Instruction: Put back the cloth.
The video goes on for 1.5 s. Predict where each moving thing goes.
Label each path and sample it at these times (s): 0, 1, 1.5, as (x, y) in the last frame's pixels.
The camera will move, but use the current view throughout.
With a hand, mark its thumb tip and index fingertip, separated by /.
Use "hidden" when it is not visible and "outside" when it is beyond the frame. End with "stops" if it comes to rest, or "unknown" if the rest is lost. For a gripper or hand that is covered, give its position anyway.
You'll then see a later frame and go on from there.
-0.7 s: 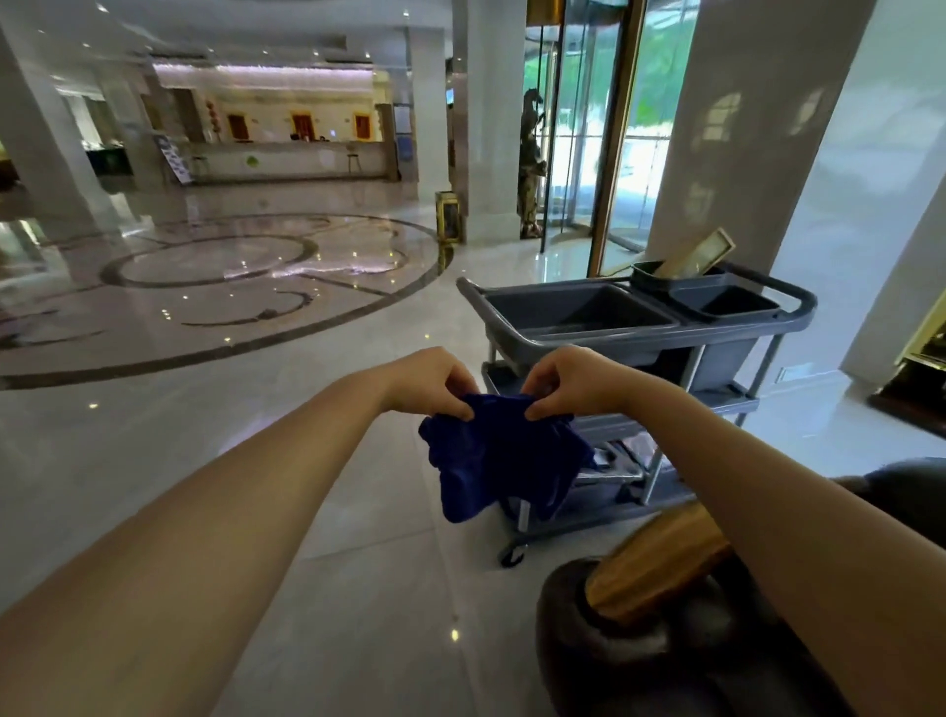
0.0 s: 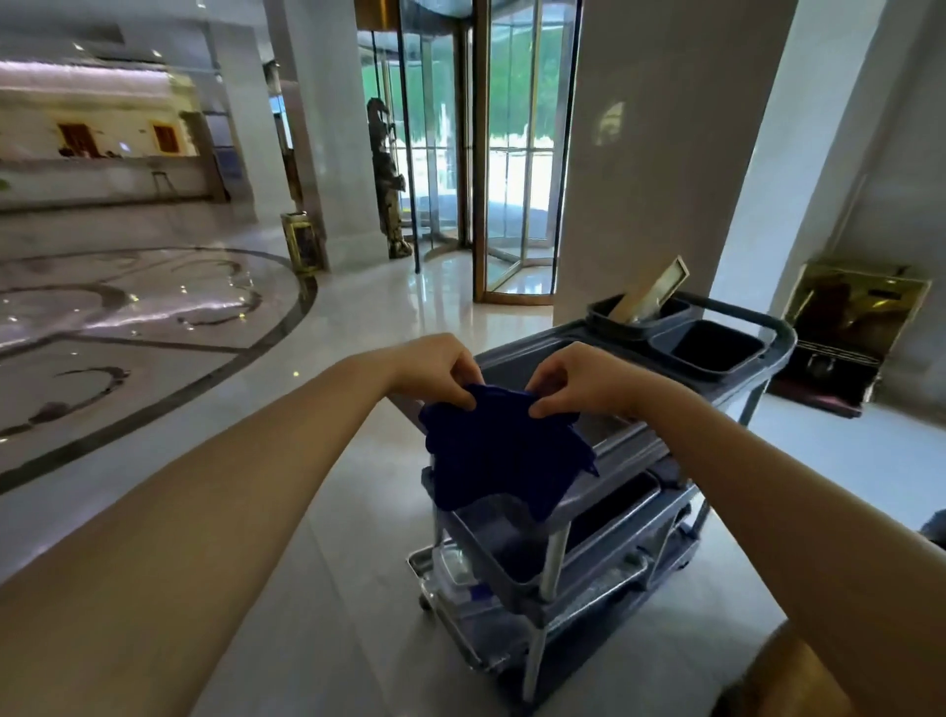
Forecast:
dark blue cloth: (504, 448) (531, 392) (536, 436)
left hand: (475, 402)/(490, 403) (528, 370)/(537, 376) (540, 417)/(546, 421)
right hand: (528, 412)/(523, 405) (549, 389)/(553, 386) (555, 435)/(561, 432)

